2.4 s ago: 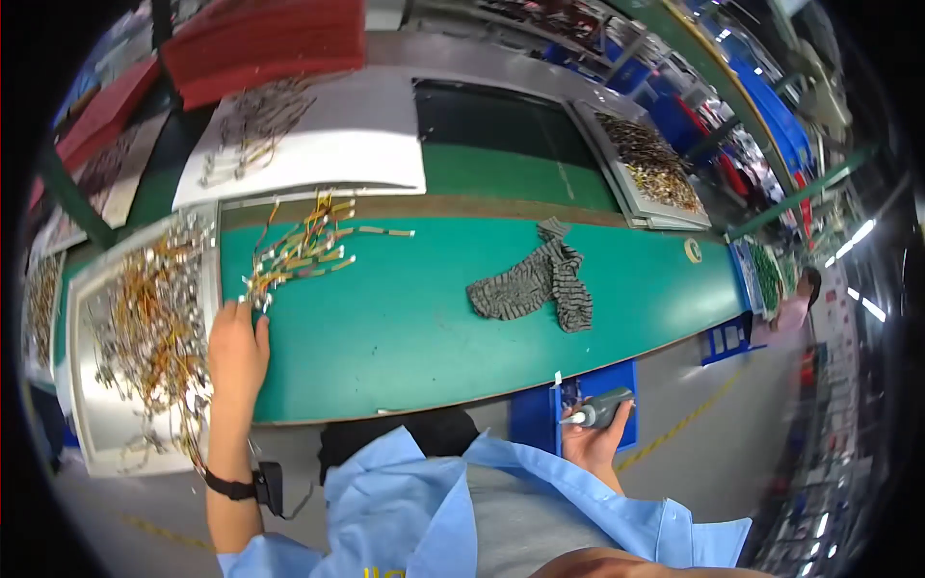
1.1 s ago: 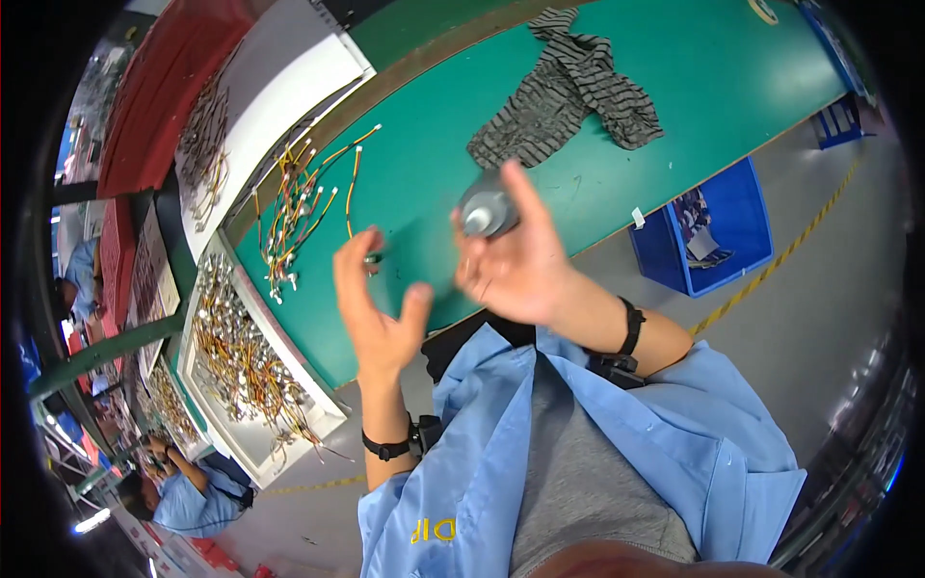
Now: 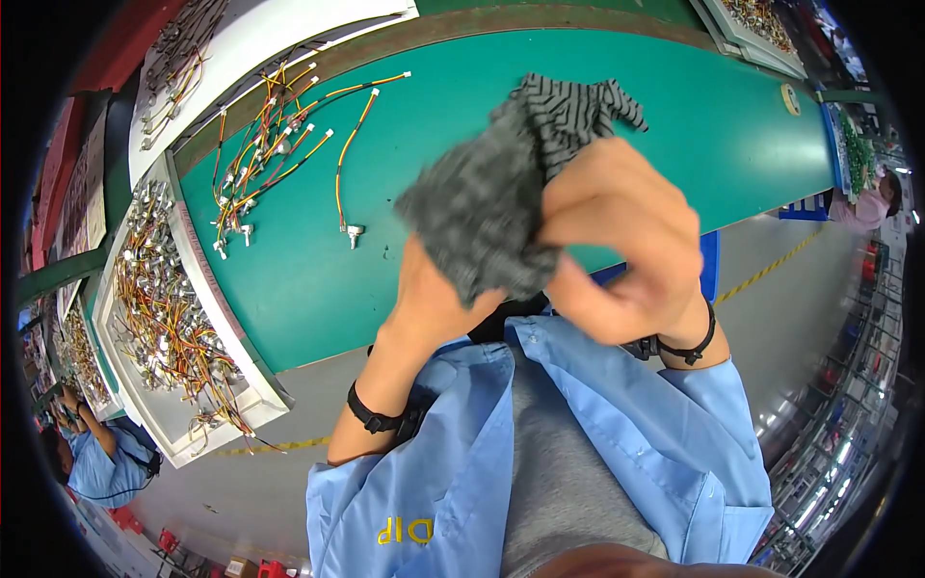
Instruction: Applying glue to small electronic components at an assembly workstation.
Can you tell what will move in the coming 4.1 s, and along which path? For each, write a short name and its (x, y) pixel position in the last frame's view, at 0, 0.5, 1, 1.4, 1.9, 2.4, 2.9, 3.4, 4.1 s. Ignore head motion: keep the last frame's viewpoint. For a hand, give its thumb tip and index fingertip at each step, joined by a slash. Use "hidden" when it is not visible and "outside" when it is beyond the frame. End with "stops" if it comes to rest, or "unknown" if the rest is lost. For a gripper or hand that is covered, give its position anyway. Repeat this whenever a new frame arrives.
dark gray glue bottle: hidden hidden hidden hidden (489, 237) (464, 231) (502, 307) (546, 395) (551, 356)
gray striped cloth: (499, 188) (504, 191) (496, 254) (490, 302) (584, 120) (602, 104) stops
left hand: (507, 267)/(492, 215) (514, 261)/(503, 209) (524, 262)/(504, 204) (504, 278)/(482, 236) (513, 260)/(488, 198) (500, 262)/(436, 194) (516, 361)/(460, 265) (538, 456)/(505, 378) (526, 412)/(497, 335)
right hand: (562, 230)/(568, 213) (532, 231)/(534, 217) (520, 224)/(549, 226) (517, 235)/(553, 233) (685, 57)/(698, 70) (606, 201)/(605, 165) (584, 318)/(497, 241) (593, 448)/(591, 306) (633, 375)/(551, 288)

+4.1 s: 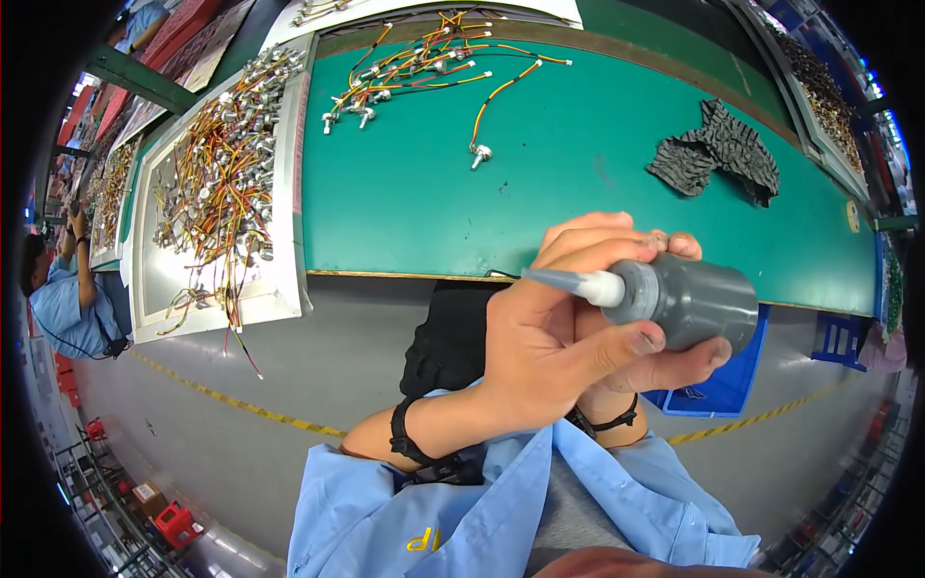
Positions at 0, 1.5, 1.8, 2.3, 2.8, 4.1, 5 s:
dark gray glue bottle: (679, 303) (657, 253) (674, 241) (676, 249) (721, 313) (732, 337) (731, 338)
potentiometer with colored wires: (486, 105) (567, 175) (595, 218) (519, 193) (547, 222) stops
left hand: (652, 352)/(642, 248) (536, 261)/(529, 249) (564, 306)/(559, 283) (532, 285)/(527, 248) (534, 337)/(518, 293) (552, 347)/(531, 307) (550, 350)/(533, 308)
right hand: (739, 365)/(682, 244) (731, 301)/(681, 196) (735, 256)/(661, 187) (743, 256)/(658, 190) (774, 379)/(725, 239) (755, 429)/(740, 283) (758, 422)/(741, 282)

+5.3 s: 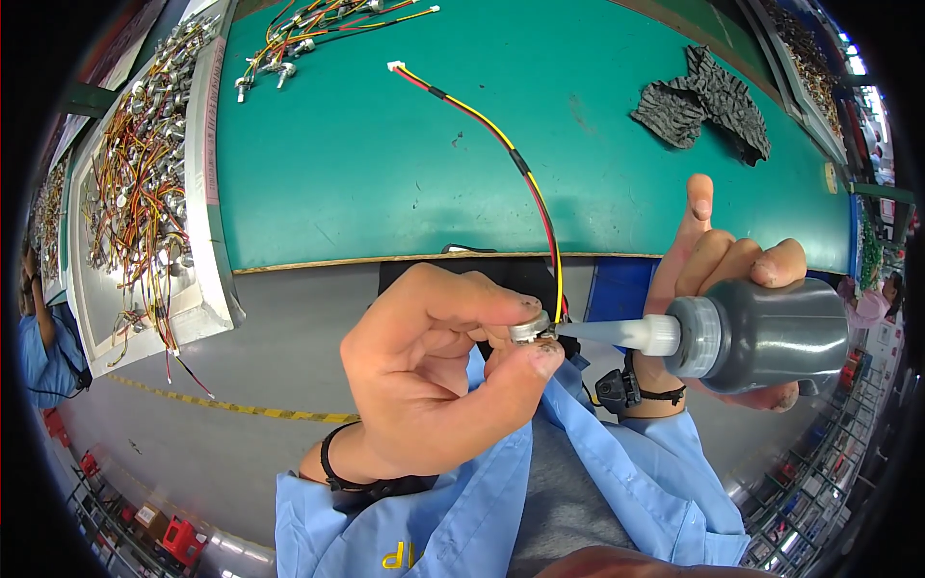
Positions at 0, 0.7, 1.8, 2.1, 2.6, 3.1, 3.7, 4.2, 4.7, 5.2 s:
dark gray glue bottle: (756, 335) (754, 333) (752, 333) (753, 335) (755, 336) (749, 274) (739, 223) (758, 236) (779, 242) (786, 242)
potentiometer with colored wires: (533, 186) (533, 186) (537, 196) (536, 198) (533, 198) (534, 199) (508, 157) outside hidden outside
left hand: (538, 356)/(516, 311) (534, 363)/(518, 311) (525, 357)/(518, 302) (525, 358)/(517, 301) (521, 359)/(519, 305) (520, 367)/(516, 309) (519, 337)/(525, 265) (421, 19)/outside unknown

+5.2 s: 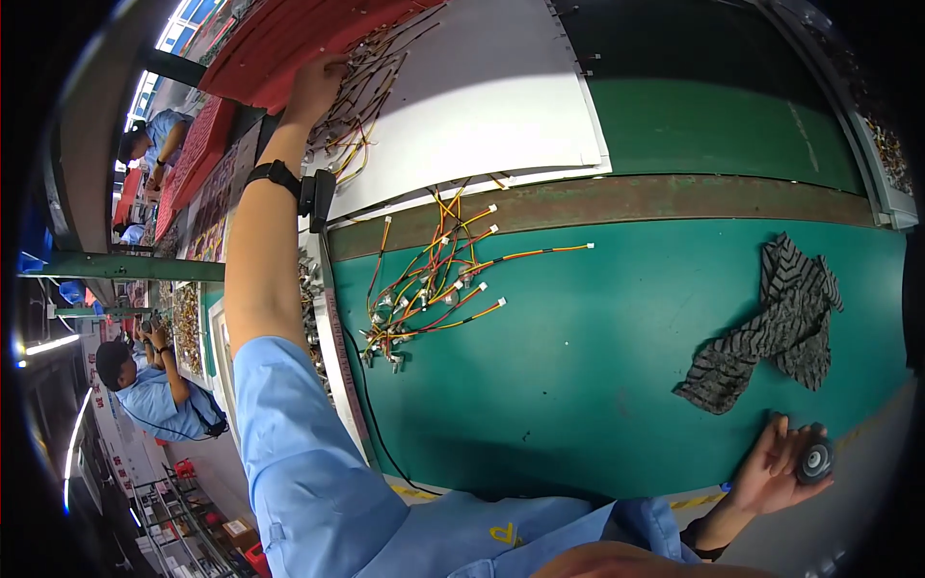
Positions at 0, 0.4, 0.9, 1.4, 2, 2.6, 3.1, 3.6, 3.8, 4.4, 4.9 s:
dark gray glue bottle: (814, 461) (815, 457) (815, 456) (815, 460) (810, 458) (762, 490) (740, 491) (733, 495) (708, 501) (618, 561) outside
potentiometer with colored wires: hidden hidden hidden hidden hidden hidden hidden hidden (485, 414) (537, 513) (521, 548)
left hand: (342, 67)/(344, 56) (349, 67)/(352, 59) (363, 59)/(361, 54) (365, 61)/(362, 53) (399, 285)/(409, 264) (387, 327)/(374, 306) (430, 367)/(426, 355) (454, 393)/(458, 371) (480, 439)/(481, 409) (545, 544)/(553, 527) (513, 574)/(517, 563)
right hand: (828, 472)/(823, 430) (827, 468)/(825, 430) (827, 467)/(825, 428) (826, 471)/(824, 432) (826, 472)/(818, 433) (788, 493)/(762, 471) (763, 500)/(736, 477) (751, 512)/(724, 483) (746, 519)/(705, 478) outside/(656, 534) outside

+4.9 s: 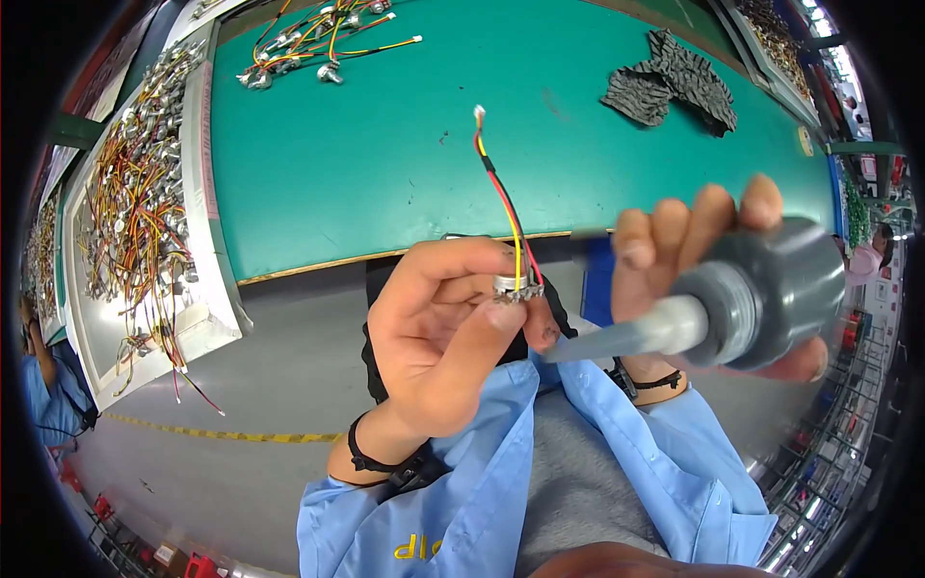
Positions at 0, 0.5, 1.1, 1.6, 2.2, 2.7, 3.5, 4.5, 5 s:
dark gray glue bottle: (754, 293) (676, 245) (753, 276) (754, 302) (749, 303) (737, 346) (748, 340) (748, 336) (734, 261)
potentiometer with colored wires: (509, 210) (535, 201) (497, 215) (516, 222) (511, 226) (498, 228) (504, 229) (501, 232) (503, 220)
left hand: (503, 316)/(508, 258) (533, 298)/(535, 253) (500, 307)/(501, 259) (540, 336)/(499, 292) (533, 340)/(495, 277) (502, 327)/(488, 266) (511, 330)/(503, 275) (506, 335)/(497, 279) (496, 337)/(499, 279)
right hand: (803, 413)/(754, 196) (790, 309)/(647, 103) (819, 368)/(750, 154) (774, 422)/(765, 241) (763, 420)/(763, 239) (722, 460)/(764, 293) (735, 451)/(769, 285) (739, 447)/(767, 281) (790, 336)/(744, 209)

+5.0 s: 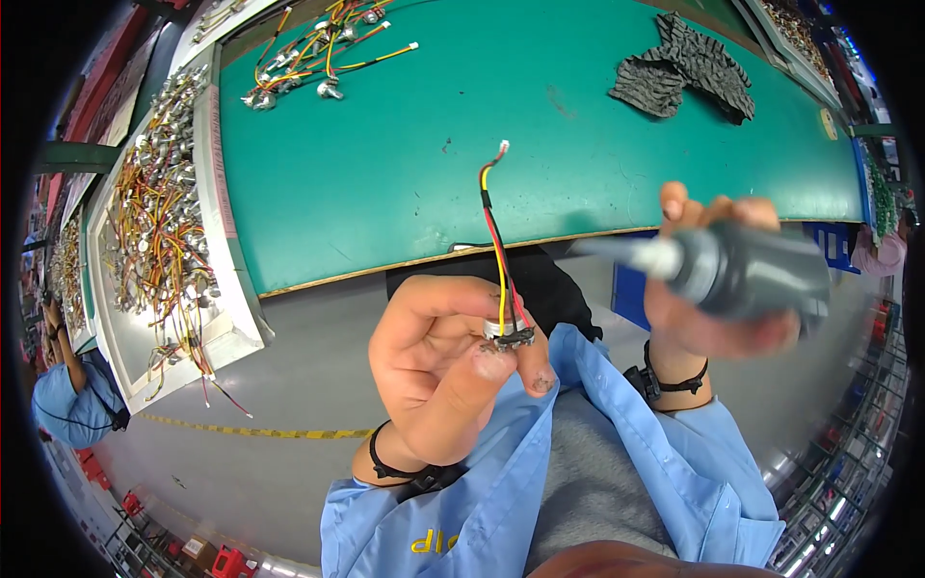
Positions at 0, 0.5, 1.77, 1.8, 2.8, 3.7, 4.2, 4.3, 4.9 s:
dark gray glue bottle: (747, 273) (743, 184) (764, 181) (763, 179) (764, 180) (726, 171) (724, 199) (719, 203) (784, 181)
potentiometer with colored wires: (496, 240) (554, 142) outside outside outside hidden hidden hidden hidden
potentiometer with colored wires: (363, 65) (363, 65) (363, 65) (363, 65) (363, 65) (348, 58) (446, 37) (482, 51) (649, 39)
left hand: (491, 356)/(491, 300) (510, 301)/(519, 221) outside outside outside (285, 106)/(287, 97) (465, 144)/(475, 101) (515, 182)/(526, 134) (642, 82)/(637, 84)
right hand: (805, 356)/(759, 216) (781, 196)/(727, 145) (789, 190)/(751, 144) (790, 191)/(753, 145) (790, 188)/(752, 150) (760, 189)/(722, 143) (763, 208)/(719, 181) (766, 211)/(714, 182) (815, 188)/(775, 159)

